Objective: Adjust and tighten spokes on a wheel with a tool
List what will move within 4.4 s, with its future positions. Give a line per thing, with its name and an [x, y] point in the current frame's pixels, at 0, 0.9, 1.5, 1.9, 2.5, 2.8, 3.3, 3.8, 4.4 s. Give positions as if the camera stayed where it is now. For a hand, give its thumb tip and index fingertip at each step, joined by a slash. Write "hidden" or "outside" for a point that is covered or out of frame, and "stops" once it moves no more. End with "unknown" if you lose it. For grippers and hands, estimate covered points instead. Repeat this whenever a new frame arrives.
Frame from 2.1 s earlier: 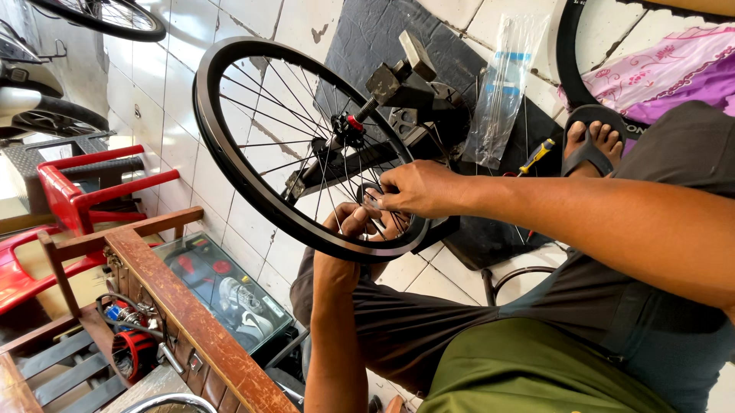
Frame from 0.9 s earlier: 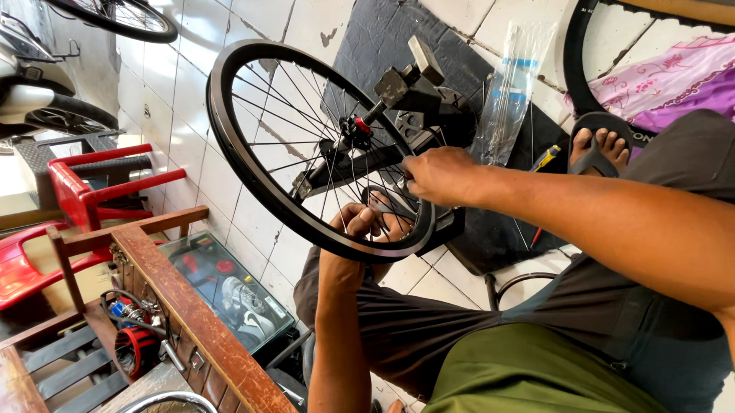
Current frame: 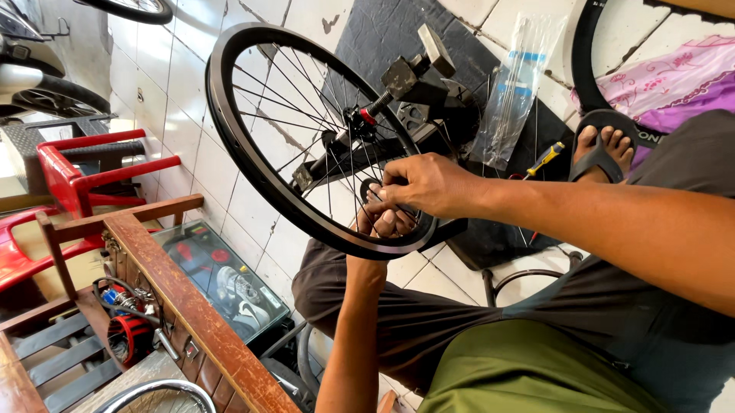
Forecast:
left hand: [393, 211]/[394, 207] [378, 219]/[390, 223] [388, 223]/[397, 224] [389, 225]/[390, 219] [398, 213]/[397, 219] [391, 214]/[390, 224] [393, 215]/[392, 225] [395, 212]/[394, 218] [403, 213]/[401, 218]
right hand: [379, 193]/[389, 199] [384, 196]/[388, 200] [379, 200]/[383, 202] [380, 201]/[382, 203] [380, 184]/[386, 192] [390, 163]/[389, 163] [382, 167]/[400, 177] [389, 168]/[403, 181] [387, 172]/[400, 179]

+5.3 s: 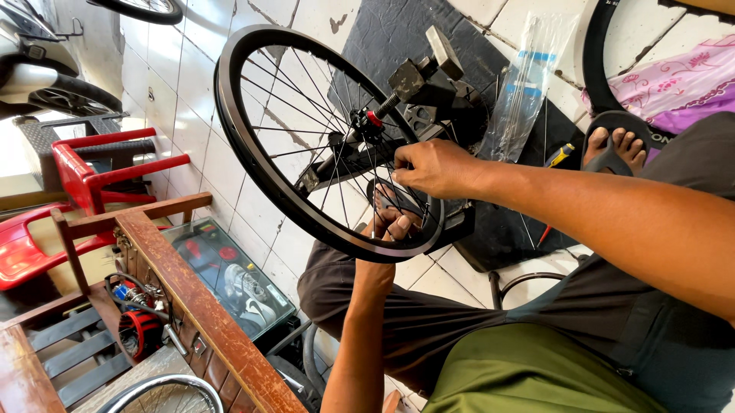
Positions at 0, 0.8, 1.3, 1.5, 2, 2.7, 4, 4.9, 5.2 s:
left hand: [411, 214]/[409, 220] [409, 213]/[407, 219] [414, 209]/[412, 214] [415, 212]/[413, 216] [415, 213]/[413, 216] [425, 209]/[424, 210] [406, 210]/[411, 216] [375, 215]/[383, 221] [365, 217]/[371, 226]
right hand: [395, 172]/[405, 181] [398, 172]/[407, 181] [398, 170]/[406, 182] [392, 175]/[404, 184] [392, 183]/[403, 185] [390, 185]/[397, 187] [394, 197]/[410, 209] [375, 224]/[374, 215] [375, 220]/[380, 210]

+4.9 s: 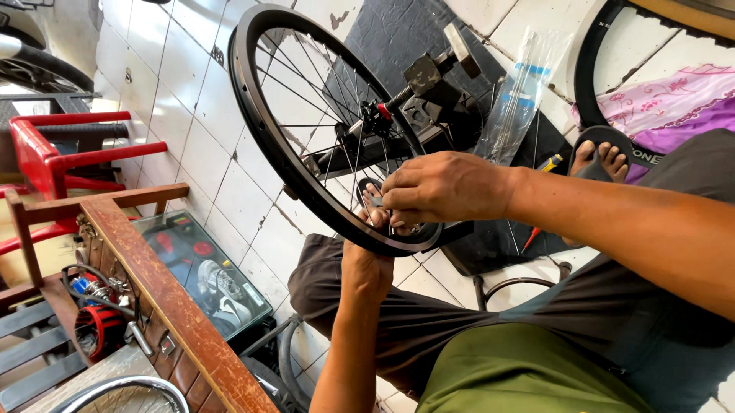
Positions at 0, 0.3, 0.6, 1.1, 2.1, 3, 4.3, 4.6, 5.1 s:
left hand: [382, 210]/[389, 217] [373, 211]/[377, 221] [368, 212]/[374, 222] [362, 212]/[378, 214] [374, 223]/[385, 236] [334, 225]/[345, 228] [345, 227]/[355, 216] [362, 223]/[334, 202] [346, 217]/[318, 199]
right hand: [387, 218]/[386, 208] [387, 213]/[392, 204] [390, 219]/[398, 205] [383, 212]/[392, 203] [383, 220]/[390, 210] [370, 201]/[363, 196] [357, 202]/[362, 197] [356, 199]/[368, 195] [361, 195]/[377, 191]

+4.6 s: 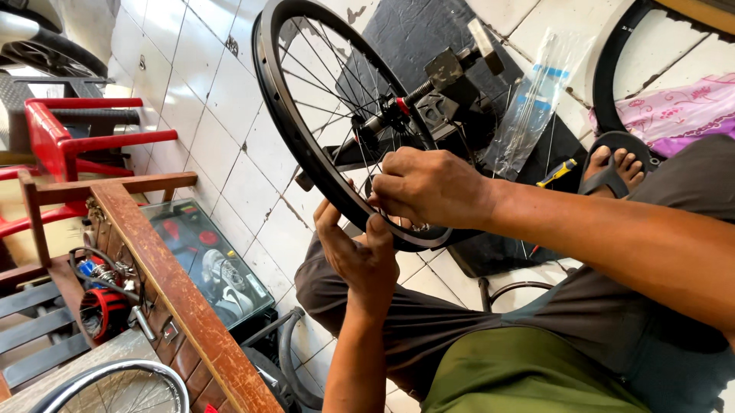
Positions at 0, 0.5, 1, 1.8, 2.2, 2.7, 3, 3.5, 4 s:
left hand: [378, 220]/[350, 197] [363, 212]/[334, 193] [373, 215]/[353, 197] [313, 183]/[314, 180] [301, 166]/[306, 164] [312, 182]/[321, 189] [322, 189]/[337, 205] [310, 176]/[314, 182] [305, 171]/[299, 176]
right hand: [371, 195]/[383, 193] [377, 192]/[392, 189] [376, 207]/[392, 196] [385, 200]/[377, 189] [387, 199]/[378, 191] stops

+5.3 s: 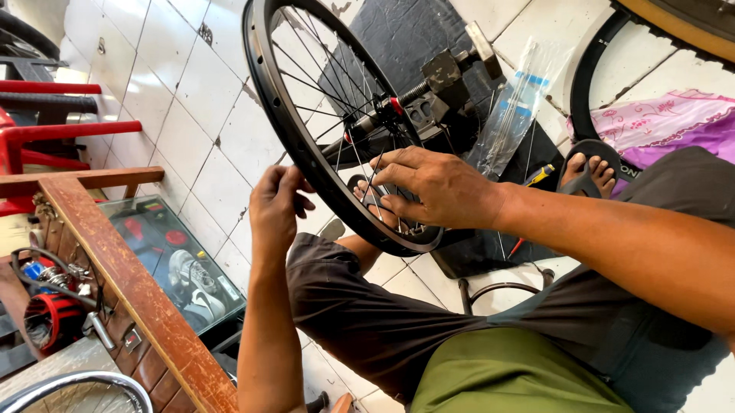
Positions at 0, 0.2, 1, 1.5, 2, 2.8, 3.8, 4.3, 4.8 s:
black spoked bicycle wheel with red hub: [342, 120] [347, 118] [346, 122] [363, 121] [367, 118] [341, 142] [333, 155] [331, 149] [350, 145]
left hand: [297, 171]/[303, 183] [285, 151]/[295, 167] [299, 166]/[315, 168] [310, 162]/[331, 154] [320, 190]/[341, 191] [383, 222]/[379, 211] [321, 172]/[325, 168] [330, 153]/[311, 145] [275, 127]/[263, 116]
right hand: [384, 197]/[374, 185] [380, 194]/[372, 180] [406, 124]/[401, 122] [395, 134]/[397, 125] [404, 133]/[411, 116] [393, 192]/[395, 182] [360, 148]/[365, 150] [338, 132]/[343, 140] [345, 119]/[353, 133]

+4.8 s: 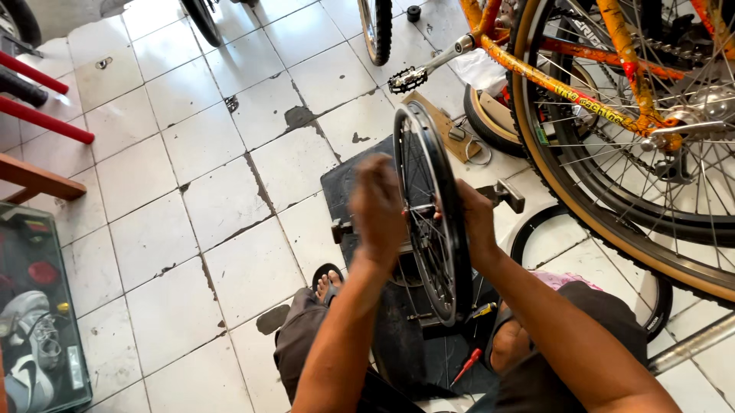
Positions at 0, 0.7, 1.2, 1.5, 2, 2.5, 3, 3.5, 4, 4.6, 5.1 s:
black spoked bicycle wheel with red hub: [432, 211] [432, 212] [432, 207] [432, 206] [420, 205] [419, 204] [458, 201] [466, 197] [467, 200] [443, 203] [438, 203]
left hand: [395, 174]/[393, 164] [424, 185]/[427, 180] [432, 205]/[430, 197] [387, 211]/[390, 213] [400, 216]/[401, 220] [404, 221]/[407, 220] [458, 262]/[440, 247] [460, 273]/[450, 246] [378, 255]/[381, 246] [403, 227]/[398, 227] [399, 225]/[394, 223]
right hand: [442, 191]/[439, 203] [443, 189]/[444, 203] [430, 194]/[430, 201] [468, 184]/[464, 193] [460, 211]/[459, 199] [465, 207]/[468, 202] [504, 198]/[508, 192] [468, 265]/[468, 263] [469, 291]/[477, 247] [476, 289]/[482, 244] [473, 290]/[475, 248]

